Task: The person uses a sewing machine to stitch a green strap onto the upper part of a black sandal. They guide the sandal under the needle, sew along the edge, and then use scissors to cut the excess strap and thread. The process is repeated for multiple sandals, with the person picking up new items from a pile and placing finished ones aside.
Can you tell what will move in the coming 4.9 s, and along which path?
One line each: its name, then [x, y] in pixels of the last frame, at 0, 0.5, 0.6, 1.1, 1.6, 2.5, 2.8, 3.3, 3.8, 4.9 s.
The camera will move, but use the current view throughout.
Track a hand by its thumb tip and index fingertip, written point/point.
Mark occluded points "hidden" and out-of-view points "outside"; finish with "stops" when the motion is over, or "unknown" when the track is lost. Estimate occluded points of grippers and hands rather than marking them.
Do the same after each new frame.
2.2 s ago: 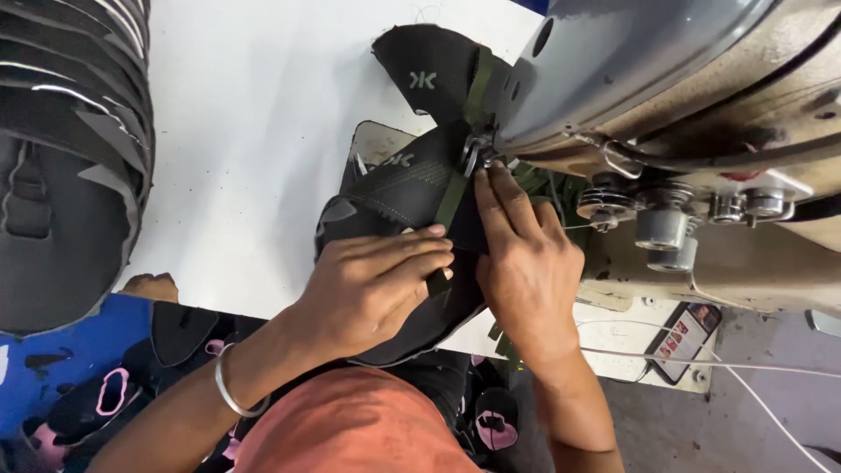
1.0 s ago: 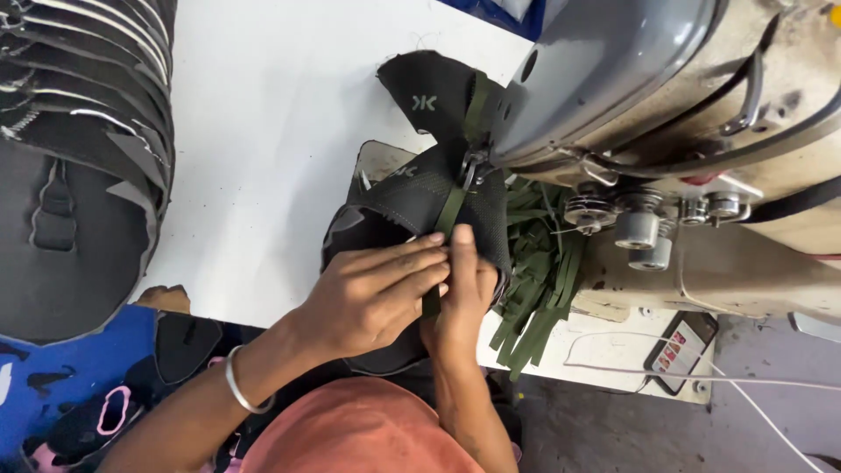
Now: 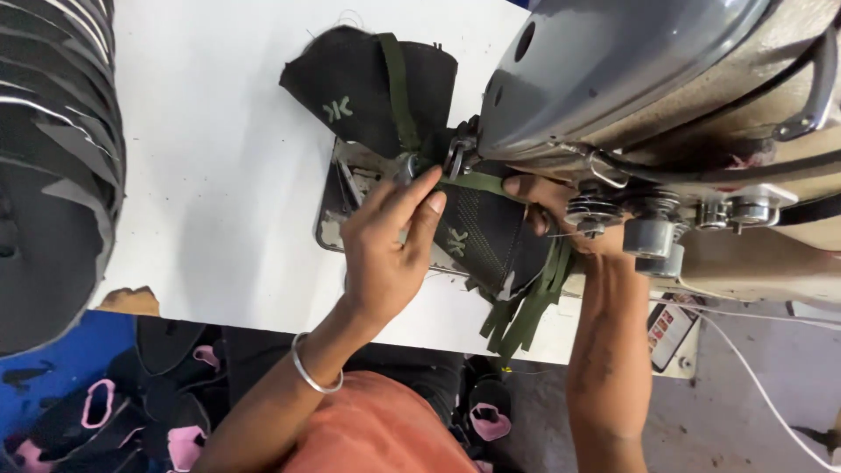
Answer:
black sandal upper with green strap: [371, 89] [371, 89] [371, 89] [390, 90] [249, 89] [242, 88] [313, 34] hidden hidden hidden
black sandal upper with green strap: [493, 234] [495, 243] [486, 246] [491, 248] [491, 248] [491, 248] [491, 248] [477, 138] [436, 119] [423, 115]
black sandal upper: [46, 256] [46, 256] [46, 256] [46, 256] [46, 256] [46, 256] [46, 256] [46, 256] [46, 256] [11, 249]
black-handled scissors: hidden hidden hidden [366, 232] [420, 271] [396, 260] [363, 269] [360, 229] stops
left hand: [443, 200]/[438, 170] [443, 194]/[437, 166] [441, 201]/[434, 170] [385, 103]/[357, 61] [329, 169]/[300, 152] [289, 133]/[235, 114] [411, 134]/[353, 46] [450, 204]/[456, 170] [431, 212]/[422, 161] [46, 191]/[15, 204]
right hand: [509, 180]/[516, 180] [513, 188]/[521, 189] [536, 210]/[568, 191] [366, 301]/[377, 250] [387, 327]/[392, 291] [363, 307]/[380, 266] [384, 312]/[388, 292] [538, 231]/[531, 196] [473, 187]/[506, 155] [496, 285]/[514, 290]

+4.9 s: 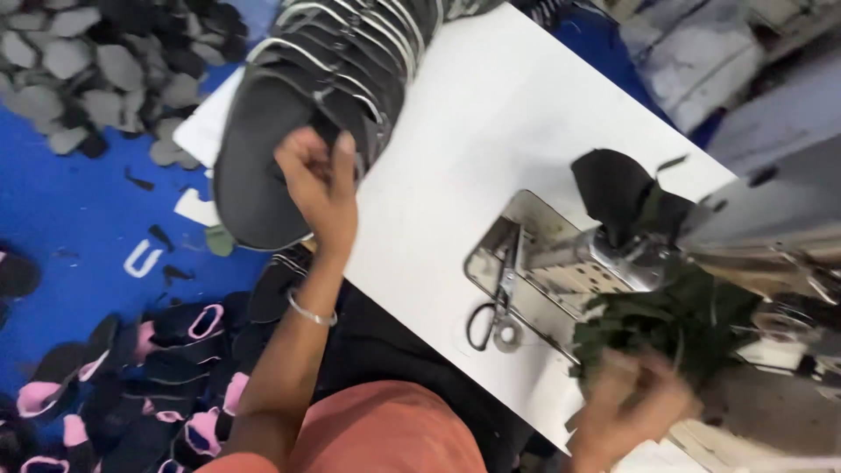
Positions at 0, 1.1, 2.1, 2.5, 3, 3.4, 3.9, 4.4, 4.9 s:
black sandal upper: [279, 171] [466, 355] [499, 366] [487, 362] [493, 395] [489, 394] [496, 388] [548, 304] [550, 305]
green strap: hidden hidden [567, 453] [517, 398] [508, 410] [512, 410] [517, 402] [579, 303] [583, 295]
left hand: [346, 140]/[322, 141] [527, 389]/[528, 339] [538, 327]/[553, 319] [542, 351]/[560, 326] [536, 356]/[538, 332] [537, 352]/[541, 329] [545, 349]/[551, 320] [609, 257]/[611, 241] [615, 245]/[615, 230]
right hand: [619, 353]/[636, 364] [550, 347]/[546, 339] [600, 415]/[605, 408] [532, 388]/[533, 387] [540, 370]/[544, 377] [538, 367]/[541, 375] [545, 360]/[543, 366] [610, 264]/[645, 267] [620, 252]/[641, 257]

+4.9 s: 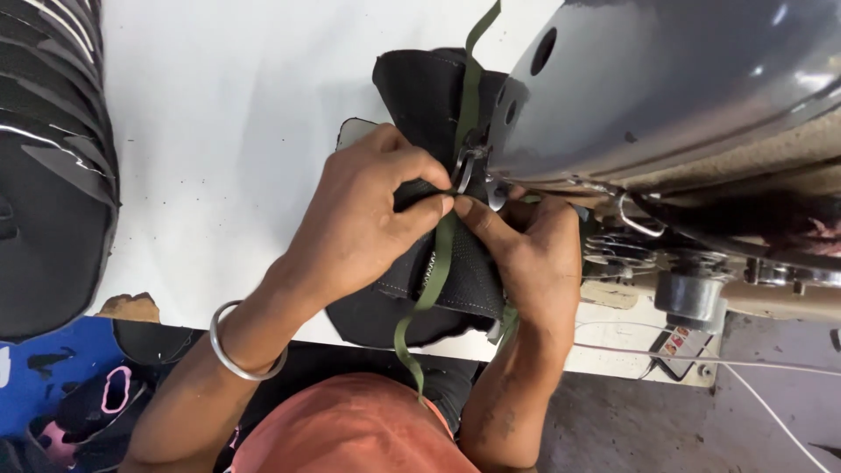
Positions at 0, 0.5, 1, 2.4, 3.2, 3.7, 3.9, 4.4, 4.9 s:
black sandal upper: [423, 276] [414, 271] [426, 262] [407, 246] [404, 289] [407, 285] [403, 275] [420, 280] [521, 242]
green strap: [435, 279] [422, 273] [434, 274] [441, 229] [438, 218] [444, 237] [436, 238] [444, 217] [499, 186]
left hand: [450, 203]/[442, 182] [446, 197]/[429, 170] [412, 262]/[453, 220] [435, 322]/[436, 302] [429, 292]/[429, 278] [428, 314]/[435, 297] [413, 313]/[424, 288] [407, 266]/[410, 234] [457, 215]/[450, 169]
right hand: [464, 201]/[492, 196] [466, 191]/[502, 190] [467, 288]/[488, 212] [492, 290]/[473, 204] [499, 257]/[477, 176] [473, 309]/[519, 248] [452, 250]/[511, 200] [441, 238]/[488, 218] [548, 182]/[550, 139]

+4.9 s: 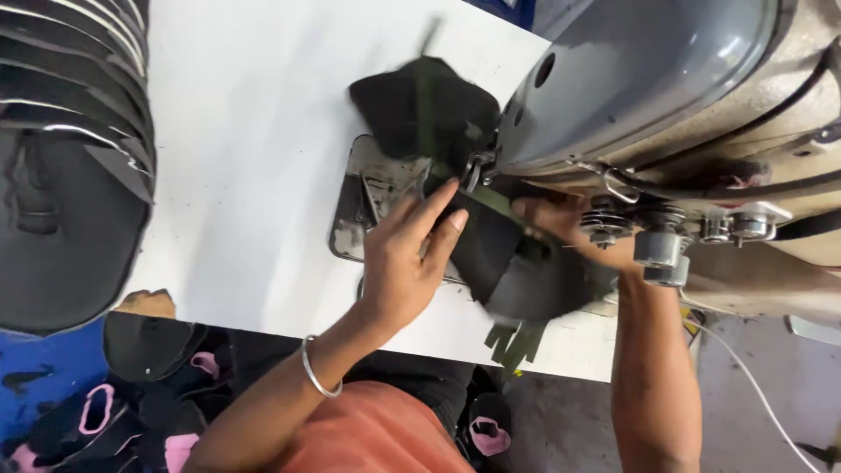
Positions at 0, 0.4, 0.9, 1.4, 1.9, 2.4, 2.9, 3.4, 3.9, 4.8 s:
black sandal upper with green strap: [423, 108] [423, 108] [423, 108] [316, 157] [263, 83] [256, 100] [305, 25] stops
black sandal upper: [515, 252] [512, 241] [518, 241] [518, 247] [518, 247] [518, 247] [518, 247] [441, 139] [435, 135] [439, 128]
black-handled scissors: hidden hidden hidden [351, 279] [389, 321] [408, 255] [360, 262] [346, 245] [346, 245] [354, 264]
green strap: [497, 204] [498, 197] [501, 190] [472, 123] stops
left hand: [466, 223]/[459, 185] [456, 221]/[449, 183] [452, 218]/[445, 184] [329, 131]/[282, 86] [353, 172]/[336, 120] [356, 188]/[353, 149] [450, 142]/[437, 78] [446, 226]/[445, 189] [446, 220]/[444, 167] outside
right hand: [538, 200]/[539, 166] [527, 192]/[527, 186] [524, 196]/[526, 174] [374, 328]/[385, 279] [391, 354]/[386, 318] [384, 286]/[388, 255] [388, 308]/[408, 276] [493, 221]/[525, 193] [492, 217]/[513, 200] [371, 302]/[379, 266]

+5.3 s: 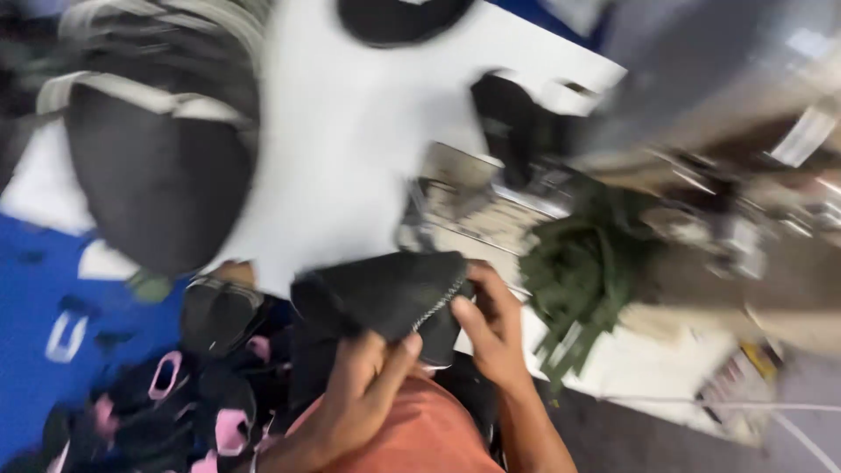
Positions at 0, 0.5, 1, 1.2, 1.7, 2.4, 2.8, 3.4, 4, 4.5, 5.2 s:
black sandal upper: [381, 302] [448, 363] [446, 370] [449, 346] [440, 327] [448, 368] [447, 369] [465, 348] [468, 275] [461, 269] [470, 248]
green strap: hidden hidden hidden [583, 226] [464, 339] [457, 366] [454, 363] [469, 328] [493, 239] [490, 237] [501, 208]
left hand: [397, 337]/[396, 333] [474, 345]/[464, 328] [447, 344]/[444, 330] [451, 311]/[450, 293] [449, 318]/[461, 276] [465, 337]/[462, 299] [465, 325]/[463, 302] [472, 291]/[468, 279] [502, 198]/[503, 181] [500, 190]/[499, 178] [469, 239]/[483, 182]
right hand: [463, 296]/[465, 267] [527, 303]/[530, 285] [582, 227]/[589, 218] [600, 255]/[607, 253] [478, 349]/[470, 357] [477, 328]/[479, 331] [476, 331]/[483, 330] [490, 300]/[497, 306] [514, 205]/[546, 212] [516, 195]/[551, 204] [499, 257]/[540, 197]

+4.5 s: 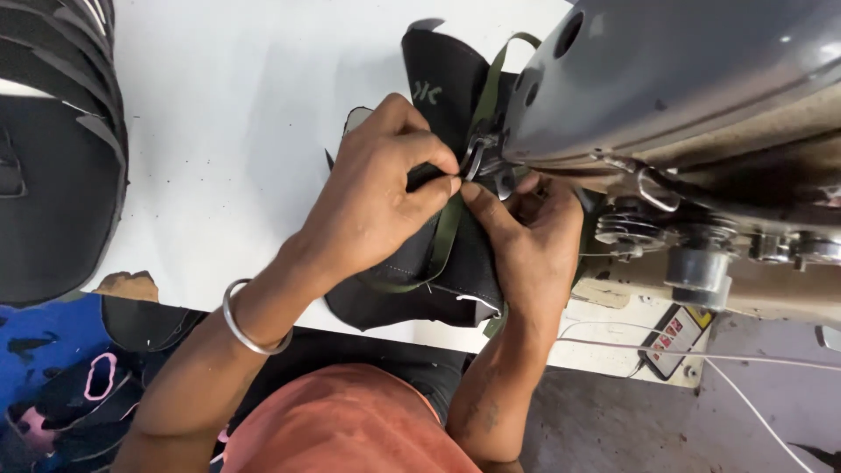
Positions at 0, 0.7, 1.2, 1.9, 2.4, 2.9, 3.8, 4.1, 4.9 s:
black sandal upper: [418, 260] [424, 242] [433, 240] [434, 255] [420, 220] [418, 261] [436, 224] [459, 259] [515, 228]
green strap: [443, 243] [451, 217] [432, 245] [409, 160] [465, 246] [466, 250] [466, 212] [483, 210] [517, 172]
left hand: [451, 186]/[450, 171] [414, 256]/[426, 187] [411, 287]/[412, 272] [439, 231]/[454, 223] [456, 285]/[458, 259] [455, 273]/[460, 247] [430, 299]/[441, 270] [469, 158]/[494, 114] [460, 178]/[464, 141]
right hand: [472, 187]/[515, 197] [454, 269]/[499, 196] [488, 274]/[487, 204] [498, 280]/[493, 198] [494, 266]/[495, 186] [515, 251]/[493, 173] [467, 224]/[527, 187] [501, 216]/[550, 178] [537, 171]/[540, 145]

